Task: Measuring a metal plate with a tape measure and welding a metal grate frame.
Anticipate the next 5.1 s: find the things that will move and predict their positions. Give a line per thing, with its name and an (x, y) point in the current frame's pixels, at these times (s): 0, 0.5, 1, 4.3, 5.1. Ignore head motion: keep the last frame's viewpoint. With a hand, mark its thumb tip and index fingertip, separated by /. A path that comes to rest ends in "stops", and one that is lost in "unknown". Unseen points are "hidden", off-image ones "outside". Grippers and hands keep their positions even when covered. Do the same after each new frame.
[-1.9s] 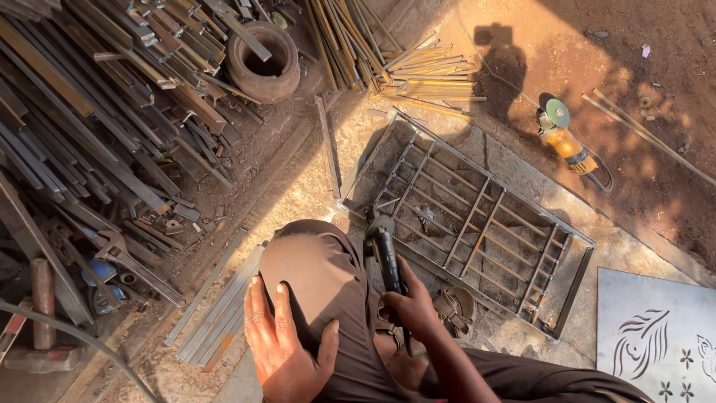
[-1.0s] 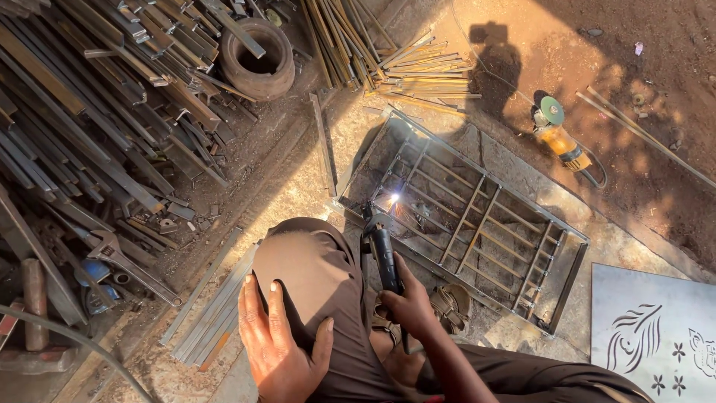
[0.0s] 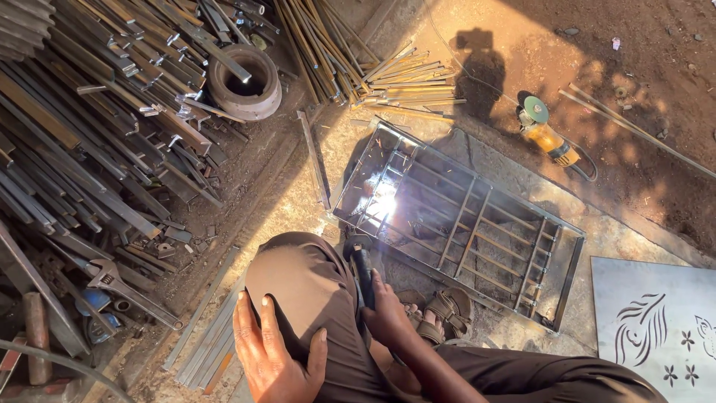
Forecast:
black welding electrode holder: (362, 272) (362, 271) (478, 290) (487, 257) (485, 257)
left hand: (321, 330)/(263, 299) (322, 326)/(264, 295) (323, 321)/(278, 277) (336, 273)/(307, 216) unknown
right hand: (367, 311)/(380, 267) (365, 307)/(380, 266) (474, 334)/(473, 283) (482, 252)/(485, 247) (481, 254)/(478, 250)

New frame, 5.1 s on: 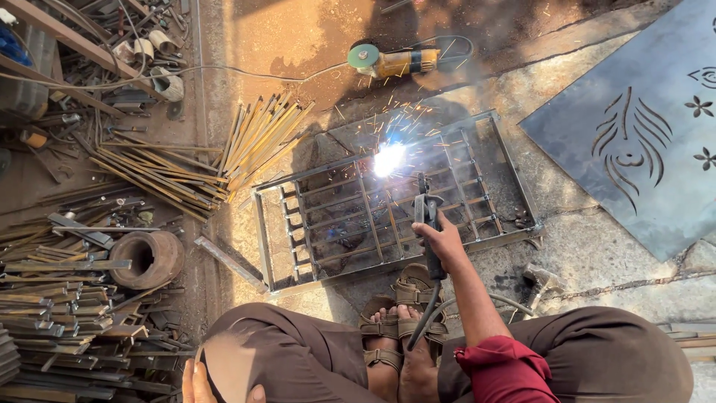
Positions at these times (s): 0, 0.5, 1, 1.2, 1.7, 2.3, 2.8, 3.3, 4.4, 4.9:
black welding electrode holder: (427, 222) (429, 224) (431, 255) (427, 255) (423, 257) (422, 259) (431, 253) (439, 253) (439, 254) (441, 289)
right hand: (415, 226)/(422, 217) (418, 226)/(422, 216) (418, 263)/(429, 241) (415, 266)/(426, 244) (411, 267)/(419, 246) (411, 269)/(417, 252) (420, 265)/(426, 245) (426, 260)/(434, 244) (429, 263)/(435, 246) (433, 297)/(443, 278)

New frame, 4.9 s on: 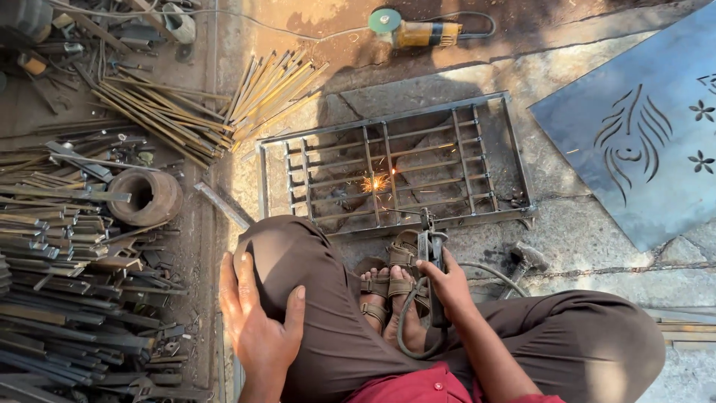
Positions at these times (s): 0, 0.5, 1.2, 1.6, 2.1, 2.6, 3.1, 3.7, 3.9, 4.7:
black welding electrode holder: (431, 255) (427, 253) (425, 253) (429, 254) (444, 250) (443, 252) (445, 252) (445, 253) (447, 249) (391, 198)
left hand: (301, 288)/(242, 256) (300, 293)/(240, 260) (300, 291)/(241, 258) (301, 290)/(242, 257) (299, 289)/(241, 258) (301, 290)/(242, 258) (302, 289)/(245, 258) (304, 289)/(247, 258) (305, 292)/(248, 260) (276, 311)/(234, 284)
right hand: (422, 261)/(433, 247) (416, 259)/(424, 245) (414, 262)/(423, 247) (420, 259)/(421, 251) (434, 255)/(442, 243) (435, 253)/(437, 248) (436, 255)/(438, 252) (435, 259)/(438, 254) (436, 257)/(452, 243) (410, 236)/(389, 193)

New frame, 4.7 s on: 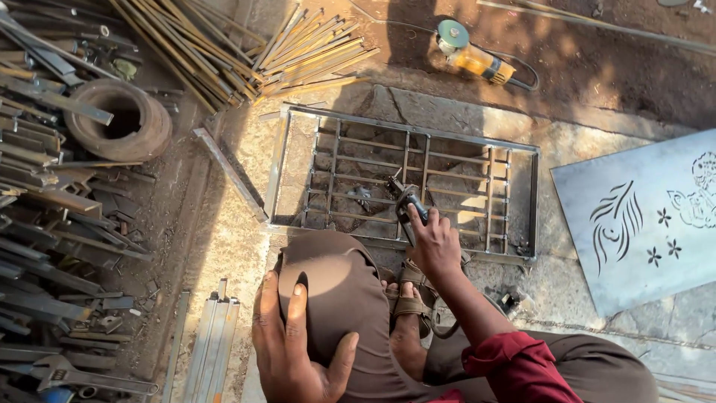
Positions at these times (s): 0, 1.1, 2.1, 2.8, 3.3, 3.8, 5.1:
black welding electrode holder: (411, 209) (409, 205) (429, 205) (432, 202) (432, 200) (433, 201) (410, 231)
right hand: (417, 251)/(412, 204) (422, 234)/(407, 203) (438, 237)/(426, 203) (440, 233)/(433, 200) (443, 233)/(431, 202) (444, 231)/(433, 201) (423, 267)/(410, 235)

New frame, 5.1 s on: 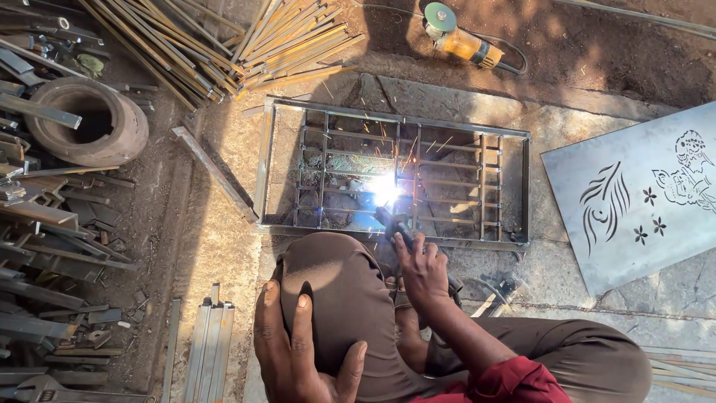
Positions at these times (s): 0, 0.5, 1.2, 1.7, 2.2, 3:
black welding electrode holder: (399, 231) (398, 232) (401, 232) (421, 229) (419, 228) (414, 227)
right hand: (413, 266)/(399, 234) (410, 262)/(399, 236) (417, 265)/(402, 232) (430, 262)/(419, 230) (428, 255)/(417, 230) (428, 254)/(416, 229)

